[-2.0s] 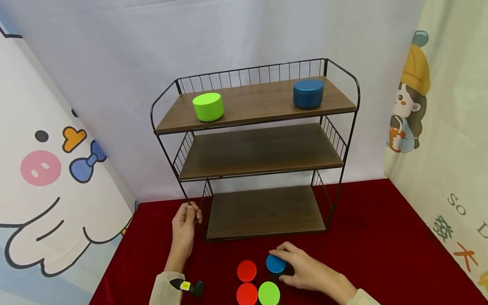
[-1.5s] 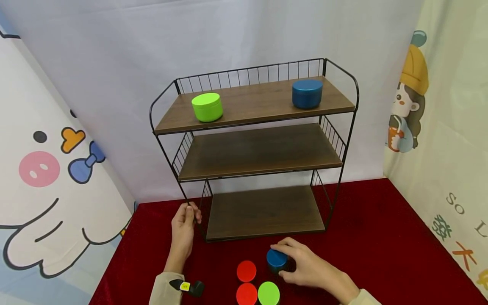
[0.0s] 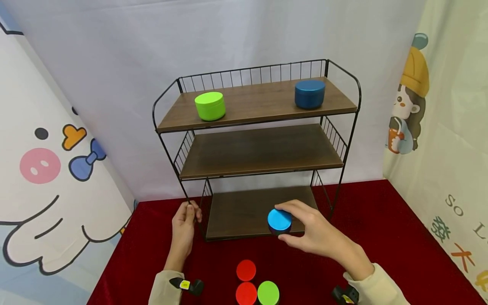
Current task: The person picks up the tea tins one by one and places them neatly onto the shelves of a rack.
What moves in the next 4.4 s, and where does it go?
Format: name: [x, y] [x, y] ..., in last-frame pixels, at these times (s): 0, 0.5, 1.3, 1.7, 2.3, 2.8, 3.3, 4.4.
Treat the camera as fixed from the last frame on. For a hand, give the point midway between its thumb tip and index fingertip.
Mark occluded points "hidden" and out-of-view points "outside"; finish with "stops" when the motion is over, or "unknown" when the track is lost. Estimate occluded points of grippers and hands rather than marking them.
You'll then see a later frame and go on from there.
blue round tea tin: [280, 221] [282, 200] [294, 175] [302, 162] [306, 153] stops
right hand: [273, 219] [276, 199] [287, 176] [293, 163] [298, 154] stops

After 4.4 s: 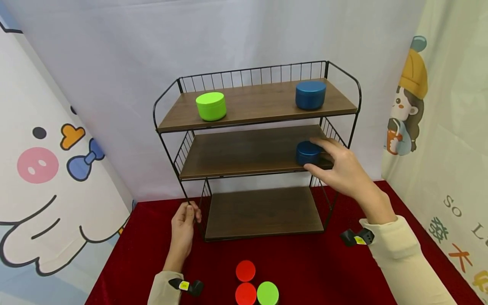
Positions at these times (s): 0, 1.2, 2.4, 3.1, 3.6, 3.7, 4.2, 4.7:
right hand: [300, 154] [307, 181] [268, 256] [264, 282] [261, 285] [261, 285] stops

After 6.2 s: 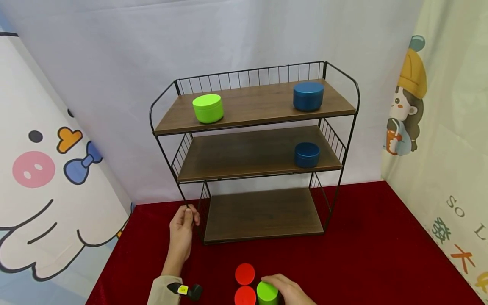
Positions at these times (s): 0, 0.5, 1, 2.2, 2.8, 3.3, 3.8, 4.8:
lime green round tea tin: [268, 293] [272, 284] [273, 265] [258, 216] [251, 202] [242, 194] [231, 187] [219, 170]
right hand: [258, 284] [263, 275] [264, 259] [250, 214] [244, 203] [236, 195] [224, 188] [214, 172]

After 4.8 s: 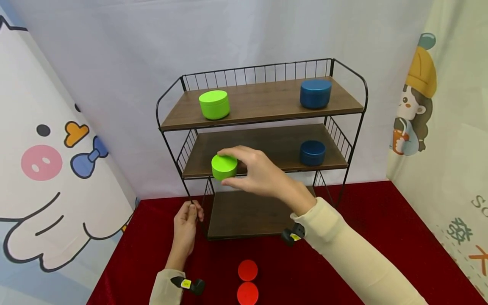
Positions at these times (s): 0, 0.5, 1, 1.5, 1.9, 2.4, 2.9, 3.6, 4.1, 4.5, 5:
right hand: [219, 169] [218, 163] [216, 161] [216, 160] [217, 159] [223, 162] [228, 183] [249, 204] [253, 223] [252, 241] [254, 264]

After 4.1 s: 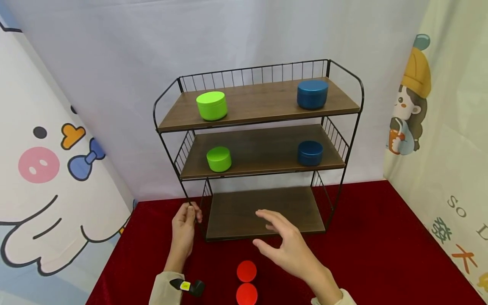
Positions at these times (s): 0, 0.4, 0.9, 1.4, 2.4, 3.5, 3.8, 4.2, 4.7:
right hand: [251, 223] [251, 242] [252, 265] [255, 272] [255, 260] [245, 268] [245, 267] [243, 265] [242, 262]

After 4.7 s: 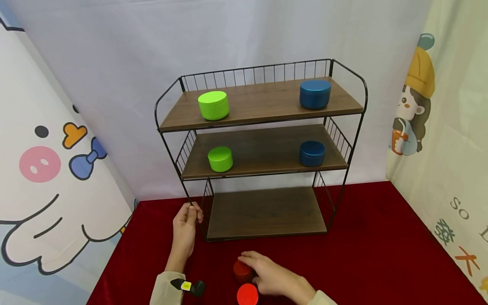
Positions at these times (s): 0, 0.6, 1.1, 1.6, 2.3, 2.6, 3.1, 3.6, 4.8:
red round tea tin: [243, 271] [242, 271] [238, 277] [239, 277] [250, 269] [255, 264] [260, 256] [267, 248] [289, 232]
right hand: [243, 263] [240, 263] [237, 268] [236, 269] [245, 262] [250, 256] [255, 249] [261, 241] [281, 225]

